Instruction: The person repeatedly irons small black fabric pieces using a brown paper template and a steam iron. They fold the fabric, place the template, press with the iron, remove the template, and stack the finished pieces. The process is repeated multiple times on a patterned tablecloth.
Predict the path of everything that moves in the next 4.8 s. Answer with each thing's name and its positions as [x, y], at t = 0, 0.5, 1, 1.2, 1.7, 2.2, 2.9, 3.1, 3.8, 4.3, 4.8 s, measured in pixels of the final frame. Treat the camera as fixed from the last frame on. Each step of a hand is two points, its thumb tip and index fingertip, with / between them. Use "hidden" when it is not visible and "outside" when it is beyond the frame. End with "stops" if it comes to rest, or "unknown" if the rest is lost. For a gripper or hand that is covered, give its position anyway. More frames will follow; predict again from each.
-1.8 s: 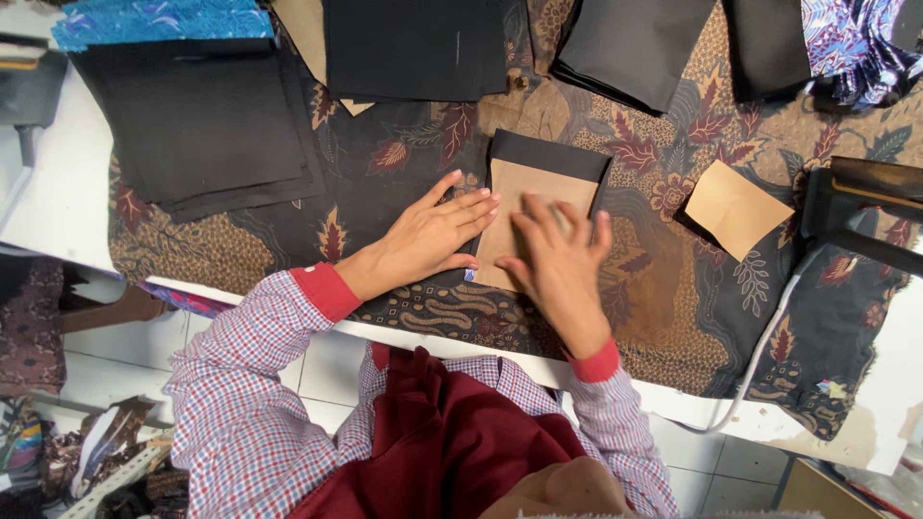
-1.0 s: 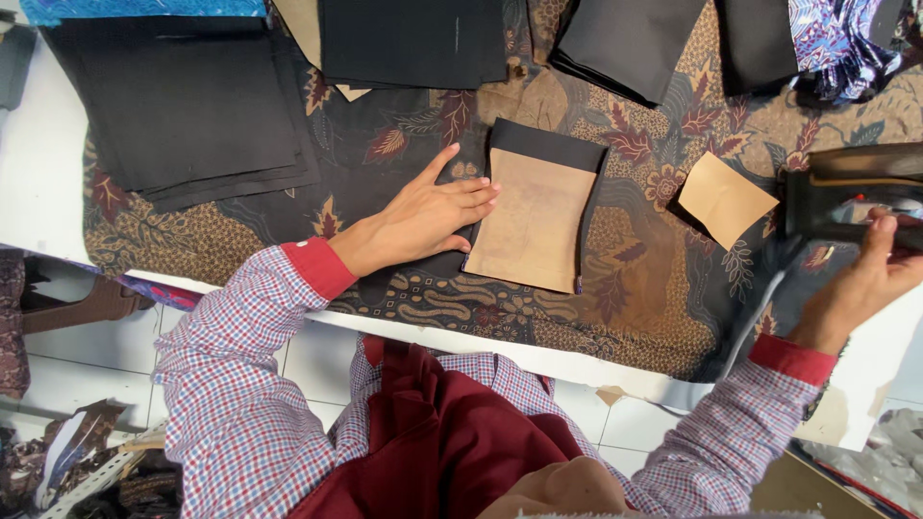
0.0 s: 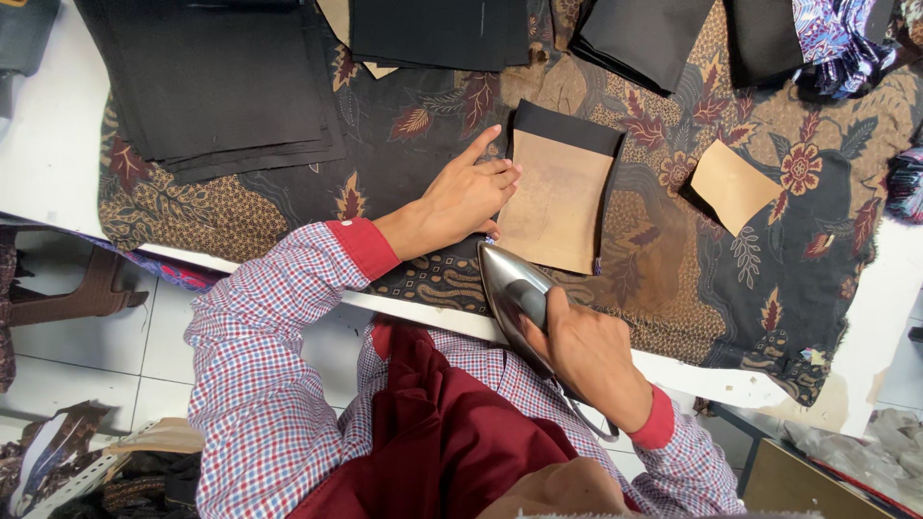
steam iron: [531, 307] [521, 281] [519, 252] [519, 245] [528, 222] [533, 202] [538, 179] [592, 207] [876, 214] stops
small brown paper card: [736, 186] [736, 186] [736, 186] [736, 186] [736, 186] [736, 186] [736, 186] [736, 186] [736, 186] [681, 131] [497, 167]
black fabric piece with purple patterned trim: [567, 130] [573, 130] [587, 132] [588, 133] [580, 132] [554, 122] stops
left hand: [489, 234]/[510, 185] [503, 188]/[501, 192] [527, 145]/[527, 152] [528, 135]/[523, 143] [527, 128]/[527, 129] [540, 99]/[548, 95] [479, 252]/[482, 241] [472, 252]/[480, 240] [478, 252]/[492, 233] [484, 254]/[495, 229] [500, 254]/[504, 226]
right hand: [526, 318]/[561, 314] [519, 291]/[551, 293] [522, 254]/[552, 257] [522, 248]/[553, 250] [530, 218]/[560, 223] [534, 191]/[565, 192] [543, 151]/[578, 152] [622, 177]/[639, 180] [779, 263]/[792, 260] [675, 174]/[666, 126] [510, 204]/[469, 187]

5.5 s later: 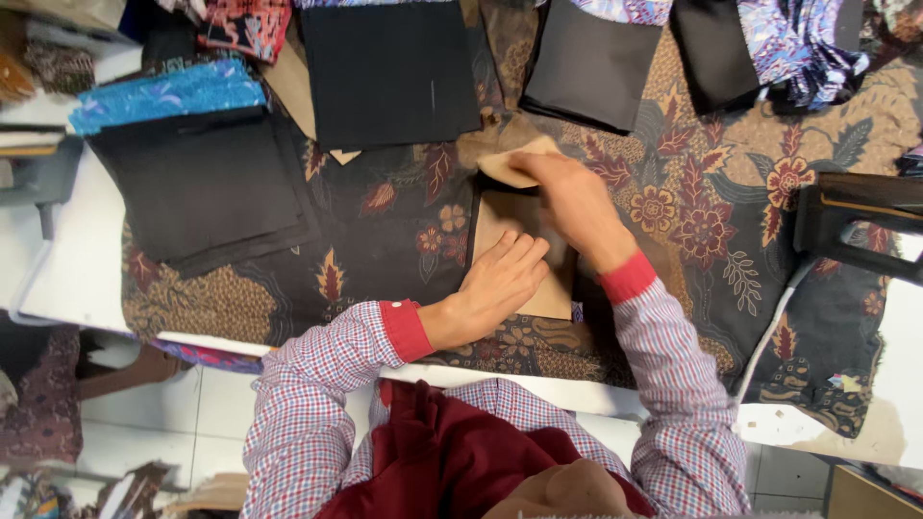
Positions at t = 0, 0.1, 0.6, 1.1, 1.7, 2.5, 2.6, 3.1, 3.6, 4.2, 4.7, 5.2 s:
steam iron: [865, 219] [865, 219] [865, 219] [865, 219] [865, 219] [865, 219] [865, 219] [687, 240] [635, 250] [650, 258] stops
small brown paper card: [516, 161] [601, 143] [758, 152] stops
black fabric piece with purple patterned trim: [505, 187] [505, 187] [535, 187] [532, 188] [531, 185] [529, 187] [527, 187] [526, 187] [539, 198] [496, 192] [490, 198] [489, 192]
left hand: [514, 287]/[524, 268] [532, 270]/[535, 262] [557, 254]/[578, 236] [553, 258]/[567, 241] [553, 255]/[566, 233] [549, 258]/[571, 233] [549, 258]/[571, 233] [551, 259]/[573, 234] [519, 218]/[520, 214] [478, 177]/[476, 172] [473, 215]/[468, 198] [476, 220]/[473, 196]
right hand: [548, 192]/[520, 161] [620, 175]/[610, 143] [582, 207]/[593, 173] [585, 201]/[588, 186] [591, 216]/[597, 174] [760, 262]/[833, 273] [817, 261]/[903, 276] [689, 230]/[732, 234] [618, 230]/[666, 184] [520, 238]/[506, 203] [495, 208]/[510, 157] [487, 200]/[503, 172]

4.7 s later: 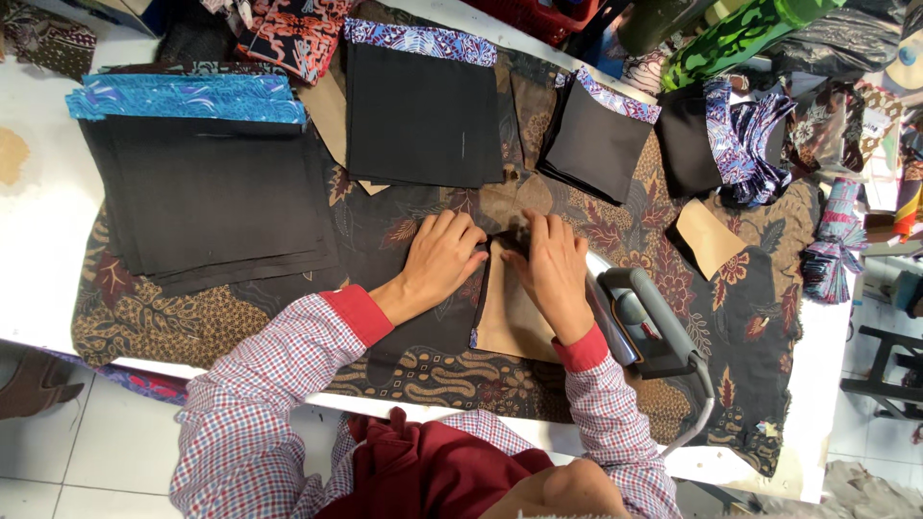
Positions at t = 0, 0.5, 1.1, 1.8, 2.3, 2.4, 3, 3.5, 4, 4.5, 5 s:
steam iron: [637, 317] [637, 317] [637, 317] [637, 317] [637, 317] [637, 317] [615, 296] [557, 240] [565, 249] [614, 275] [803, 308]
black fabric piece with purple patterned trim: [508, 242] [506, 237] [500, 233] [497, 242] [492, 252] [493, 252] [529, 249] [520, 252] stops
left hand: [482, 255]/[482, 239] [485, 260]/[485, 238] [476, 257]/[485, 241] [482, 275]/[486, 251] [483, 273]/[481, 244] [483, 271]/[483, 233] [487, 266]/[488, 249] [489, 264]/[485, 255] [472, 245]/[492, 228] [476, 249]/[493, 241] [481, 251]/[492, 241]
right hand: [504, 251]/[526, 208] [495, 243]/[514, 220] [503, 226]/[509, 224] [498, 238]/[498, 231] [498, 250]/[492, 239] [497, 253]/[490, 238] [603, 273]/[650, 279] [526, 244]/[569, 231] [528, 258]/[568, 244] [577, 278]/[616, 270] [804, 323]/[801, 317]

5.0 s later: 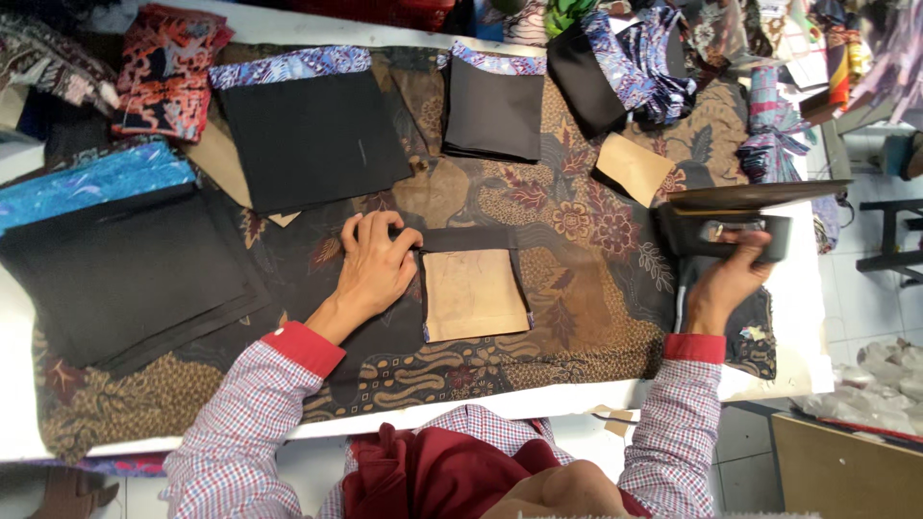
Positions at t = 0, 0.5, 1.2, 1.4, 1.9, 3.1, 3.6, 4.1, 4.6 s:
large brown paper template: [473, 294] [473, 294] [473, 294] [473, 294] [473, 294] [467, 311] [600, 213] [590, 189] [590, 189]
small brown paper card: [633, 167] [626, 163] [494, 244] [496, 260] [460, 243] [626, 253] stops
black fabric piece with purple patterned trim: [469, 239] [469, 239] [469, 239] [469, 239] [469, 239] [469, 239] [469, 239] [458, 286] [461, 288]
left hand: [410, 256]/[417, 243] [407, 260]/[416, 246] [402, 260]/[410, 249] [401, 257]/[410, 248] [386, 247]/[392, 229] [400, 261]/[419, 245] [391, 315]/[389, 307] [401, 341]/[414, 331] [428, 320]/[428, 313]
right hand: [758, 231]/[756, 226] [611, 196]/[636, 160] [480, 266]/[460, 229] [482, 282]/[460, 247] [445, 268]/[421, 234] [512, 357]/[504, 345] [624, 281]/[626, 272] [513, 337]/[506, 322] [498, 344]/[504, 321]

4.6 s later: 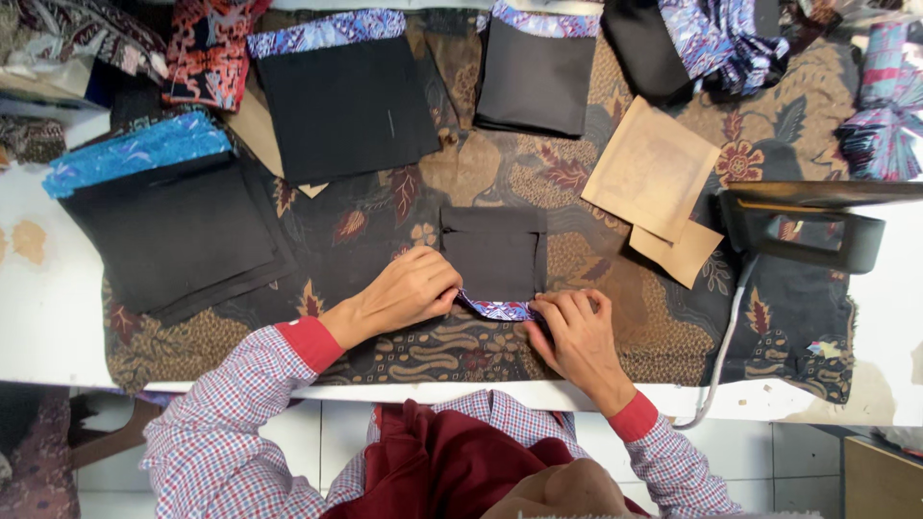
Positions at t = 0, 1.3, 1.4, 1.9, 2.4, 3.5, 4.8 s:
steam iron: [808, 221] [808, 221] [808, 221] [808, 221] [808, 221] [832, 209] [611, 174]
black fabric piece with purple patterned trim: [495, 262] [569, 25] [570, 26] [572, 28] [572, 30] [553, 54] [553, 54]
left hand: [454, 292]/[453, 286] outside outside [506, 83]/[497, 57] [527, 89]/[527, 75] [519, 117]/[542, 78] [375, 24]/outside
right hand: [528, 324]/[536, 301] outside outside [611, 107]/[621, 88] [614, 77]/[607, 68] [830, 220]/[878, 222] [618, 124]/[657, 118]

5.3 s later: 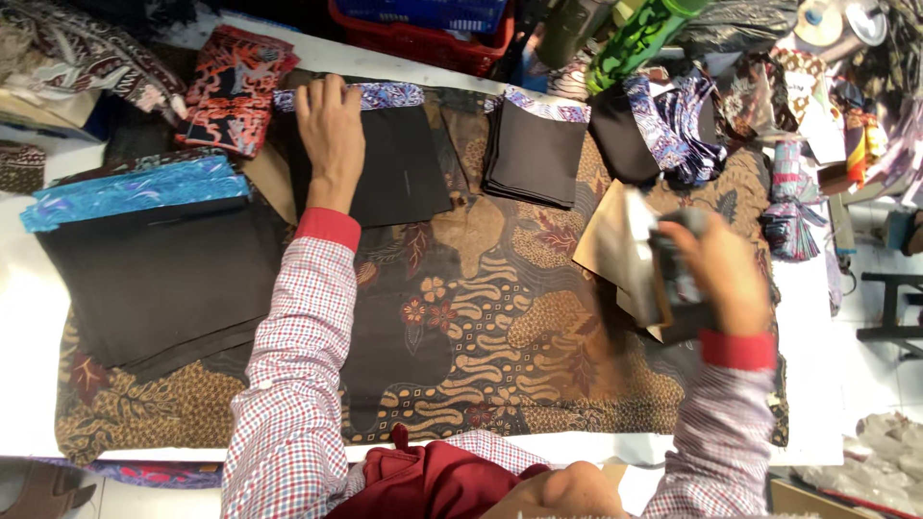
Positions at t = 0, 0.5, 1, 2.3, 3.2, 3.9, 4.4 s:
steam iron: [666, 267] [795, 268] [710, 264] stops
large brown paper template: [606, 238] [606, 238] [606, 238] [482, 313] [475, 315] stops
black fabric piece with purple patterned trim: [372, 156] [372, 148] [401, 150] [476, 253] stops
left hand: [356, 98]/[356, 91] [364, 105]/[358, 99] [401, 111]/[398, 105] [437, 315]/[430, 268] [427, 363]/[433, 268] [426, 371]/[434, 273] [426, 370]/[434, 275]
right hand: [665, 224]/[678, 221] [817, 274]/[821, 270] [673, 270]/[683, 275] [529, 320]/[528, 305] [507, 354]/[522, 319] [508, 367]/[516, 319] [508, 370]/[517, 323]

